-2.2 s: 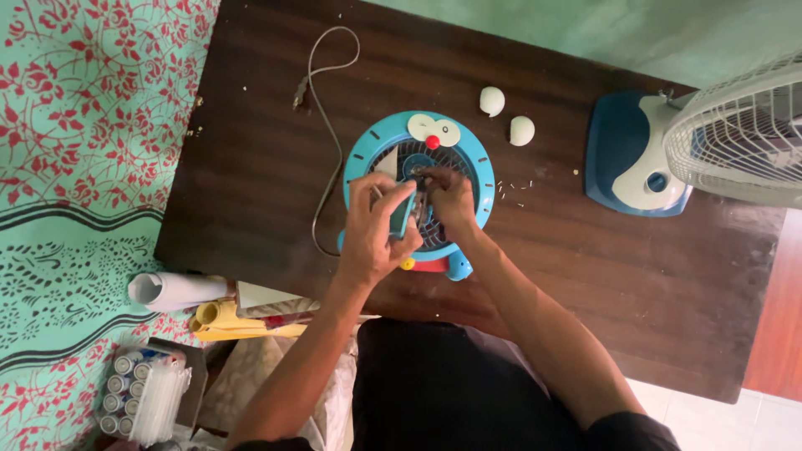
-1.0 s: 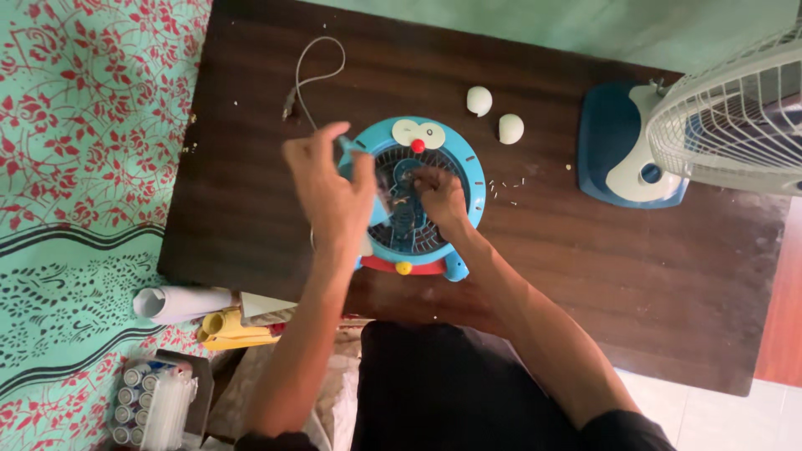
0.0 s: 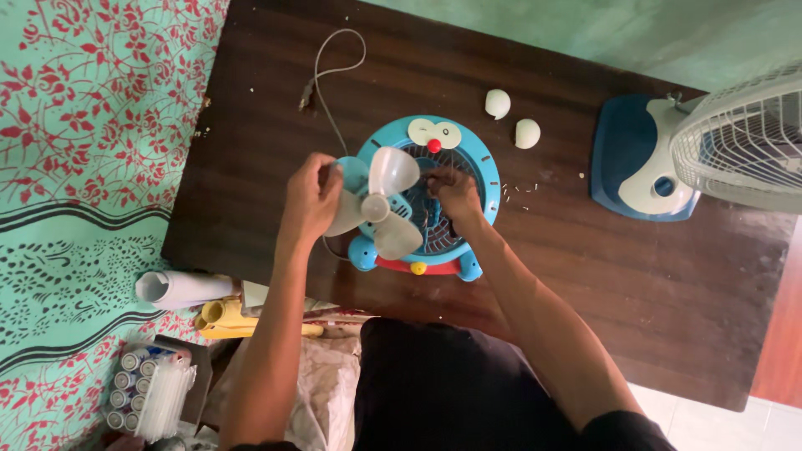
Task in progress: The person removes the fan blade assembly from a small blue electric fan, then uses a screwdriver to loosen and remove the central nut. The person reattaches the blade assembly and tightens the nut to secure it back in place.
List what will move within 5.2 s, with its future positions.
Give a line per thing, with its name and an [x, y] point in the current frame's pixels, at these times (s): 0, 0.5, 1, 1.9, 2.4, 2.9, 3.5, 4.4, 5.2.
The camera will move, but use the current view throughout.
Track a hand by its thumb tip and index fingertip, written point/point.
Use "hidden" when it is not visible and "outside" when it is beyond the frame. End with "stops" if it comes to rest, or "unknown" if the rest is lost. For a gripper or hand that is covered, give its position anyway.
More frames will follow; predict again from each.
white fan blades on blue motor mount: [373, 207] [360, 213] [369, 211] [392, 189] [388, 201] [393, 199] [408, 200] [442, 167] [469, 169]
blue cartoon fan housing with cord: [424, 195] [424, 195] [424, 195] [424, 195] [424, 195] [424, 195] [424, 195] [432, 170] [440, 177]
thin dark-handled screwdriver: [432, 190] [444, 212] [435, 194] [442, 186] [447, 181] [494, 189] [443, 176] [504, 175] [515, 153]
left hand: [341, 167]/[335, 163] [323, 171]/[331, 175] [333, 162]/[339, 165] [376, 134]/[380, 144] [375, 145]/[376, 156] [381, 156]/[384, 156] [419, 192]/[399, 179] [467, 150]/[439, 151] [507, 130]/[474, 131]
right hand: [431, 181]/[426, 173] [431, 186]/[424, 176] [438, 178]/[435, 175] [446, 167]/[435, 165] [443, 180]/[445, 175] [493, 188]/[481, 168] [444, 177]/[433, 172] [481, 206]/[486, 147] [474, 195]/[487, 141]

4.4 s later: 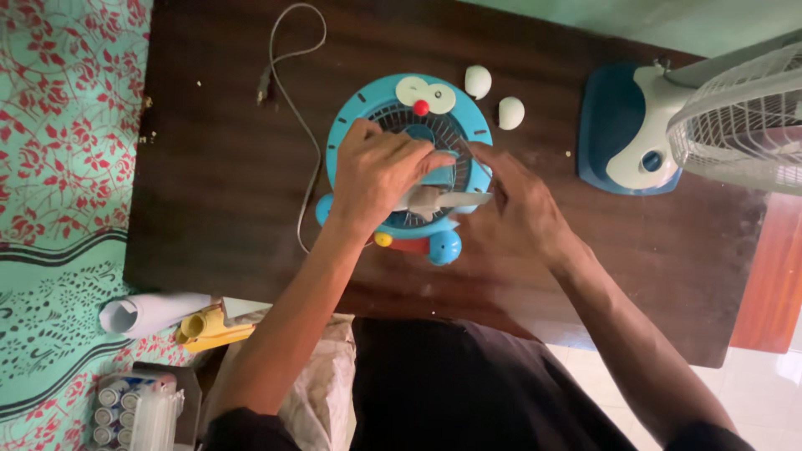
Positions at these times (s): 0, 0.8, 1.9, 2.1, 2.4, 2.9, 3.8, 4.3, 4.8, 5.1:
white fan blades on blue motor mount: [426, 188] [456, 185] [523, 145] [523, 148] [518, 157] [521, 177] [571, 237] [578, 255] [574, 247] [587, 253]
blue cartoon fan housing with cord: [407, 160] [415, 168] [408, 164] [402, 165] [364, 145] [359, 147] [406, 173] [443, 190] [437, 191] [434, 193]
thin dark-handled screwdriver: [494, 185] [506, 163] [558, 145] [556, 148] [559, 148] [566, 170] [599, 268] [602, 278] [599, 267] [613, 264]
left hand: [454, 166]/[421, 170] [498, 144]/[461, 145] [441, 198]/[428, 185] [428, 176]/[428, 170] [403, 163]/[403, 149] [388, 177]/[377, 162] [475, 215]/[469, 214] [488, 232]/[478, 227] [503, 221]/[501, 220] [489, 216]/[499, 206]
right hand: [469, 220]/[472, 155] [462, 211]/[473, 149] [560, 154]/[548, 98] [560, 153]/[544, 103] [554, 163]/[540, 119] [560, 186]/[547, 143] [601, 252]/[586, 244] [608, 267]/[593, 261] [604, 259]/[586, 249] [623, 266]/[604, 253]

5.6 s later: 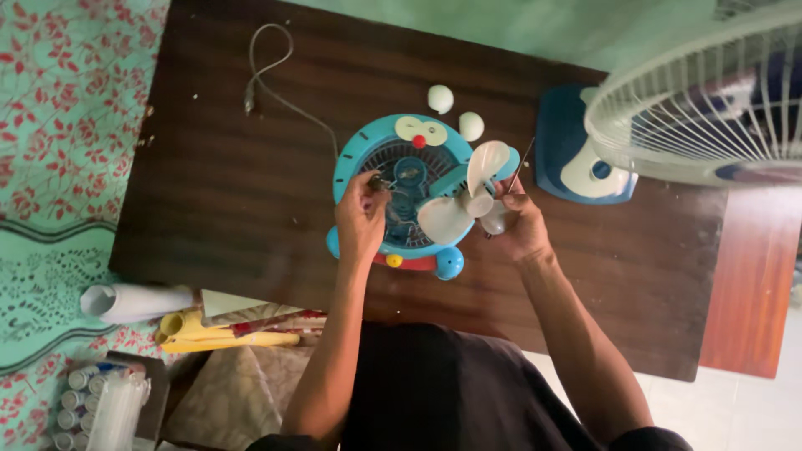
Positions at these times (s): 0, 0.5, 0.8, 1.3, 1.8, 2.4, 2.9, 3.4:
white fan blades on blue motor mount: [471, 197] [452, 195] [445, 176] [438, 188] [417, 132] [453, 134] [447, 132] [483, 142]
thin dark-handled screwdriver: [511, 184] [486, 148] [490, 134] [479, 130] [478, 168] [484, 183] [486, 184] [487, 212]
left hand: [384, 192]/[376, 174] [376, 186]/[368, 167] [392, 179]/[392, 159] [424, 208]/[423, 195] [403, 152]/[404, 147] [423, 149]/[429, 146] [419, 148]/[426, 149] [369, 158]/[389, 159]
right hand: [506, 198]/[494, 164] [489, 188]/[464, 151] [478, 165]/[454, 138] [468, 168]/[444, 145] [455, 166]/[445, 139] [457, 165]/[450, 166] [471, 155]/[457, 173] [479, 173]/[467, 172]

